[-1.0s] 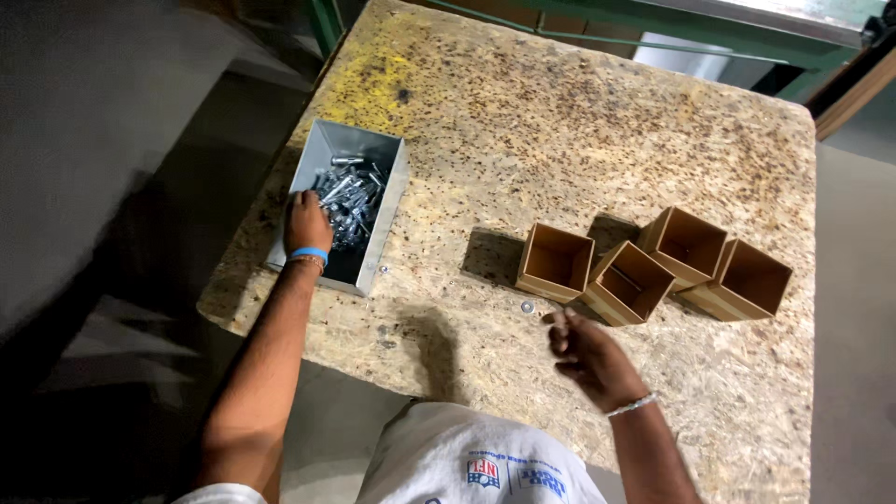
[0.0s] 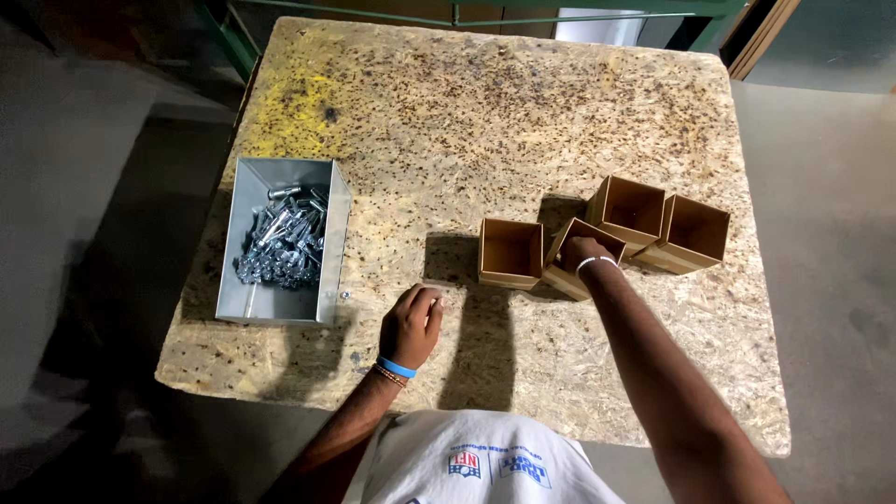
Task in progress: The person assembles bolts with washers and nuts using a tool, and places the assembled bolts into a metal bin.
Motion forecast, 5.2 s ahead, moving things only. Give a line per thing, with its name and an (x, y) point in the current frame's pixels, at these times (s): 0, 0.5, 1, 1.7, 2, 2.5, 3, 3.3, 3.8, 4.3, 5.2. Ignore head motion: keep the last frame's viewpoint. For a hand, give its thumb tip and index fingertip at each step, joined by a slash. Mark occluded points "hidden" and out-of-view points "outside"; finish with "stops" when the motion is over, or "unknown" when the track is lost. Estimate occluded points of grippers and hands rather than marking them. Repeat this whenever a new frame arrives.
silver threaded bolt: hidden hidden hidden hidden hidden (577, 303) (554, 321) (530, 327) (565, 339) (532, 327) (518, 326)
silver metal sleeve: hidden hidden hidden hidden (532, 251) (509, 278) (515, 312) (521, 326) (571, 345) (538, 333) (524, 331)
flat metal washer: (493, 304) (493, 304) (493, 304) (493, 304) (493, 304) (493, 304) (492, 302) (491, 302) (490, 301) (509, 309) (510, 314)
small hex nut: (344, 294) (344, 294) (344, 294) (344, 294) (344, 294) (344, 294) (344, 294) (344, 294) (344, 294) (344, 294) (418, 310)
left hand: (438, 300)/(440, 298) (502, 289)/(496, 277) (513, 269)/(513, 264) (516, 271)/(514, 268) (527, 266)/(530, 251) (518, 283)/(515, 265) (525, 321)/(526, 302) (552, 341)/(537, 314) (495, 303)/(486, 298) (511, 310)/(514, 300) (360, 286)/(358, 287)
right hand: (567, 265)/(571, 262) (576, 246)/(579, 255) (575, 242)/(575, 252) (581, 248)/(581, 256) (589, 259)/(590, 259) (575, 306)/(571, 296) (551, 320)/(552, 316) (537, 326)/(530, 322) (562, 335)/(564, 335) (530, 323)/(539, 330) (516, 319)/(521, 322)

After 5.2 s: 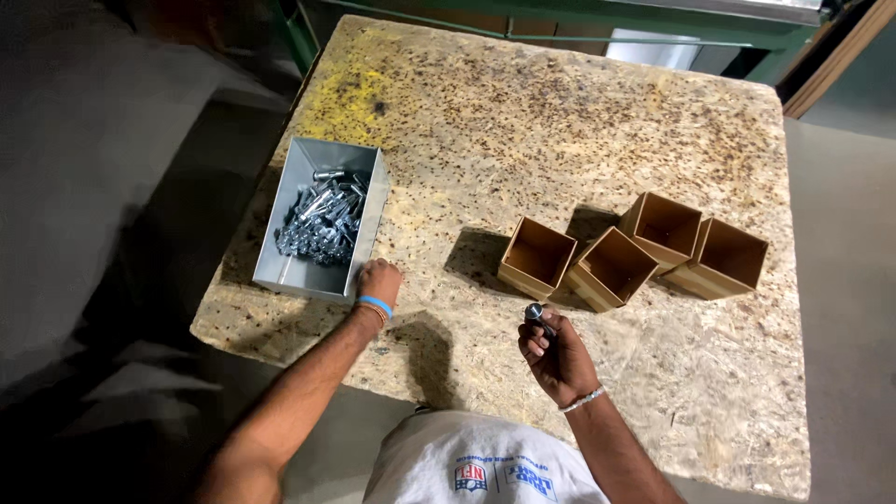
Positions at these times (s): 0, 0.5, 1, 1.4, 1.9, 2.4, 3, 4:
silver threaded bolt: (540, 322) (540, 317) (549, 316) (549, 315) (547, 320) (547, 321) (480, 313) hidden
silver metal sleeve: (546, 328) hidden hidden hidden (567, 330) (563, 328) (485, 314) hidden
small hex nut: (457, 294) (525, 309) (536, 315) (535, 310) (532, 315) (527, 313) hidden hidden
left hand: (389, 272)/(387, 273) (524, 310)/(533, 295) (528, 314)/(547, 305) (532, 315)/(542, 303) (531, 313)/(532, 311) (533, 306)/(513, 314) (455, 305)/(455, 308) (334, 218)/(331, 221)
right hand: (539, 315)/(544, 318) (543, 318)/(548, 320) (551, 315)/(556, 326) (548, 315)/(550, 323) (543, 319)/(543, 325) (538, 318)/(541, 326) (474, 325)/(481, 308) (577, 281)/(571, 274)

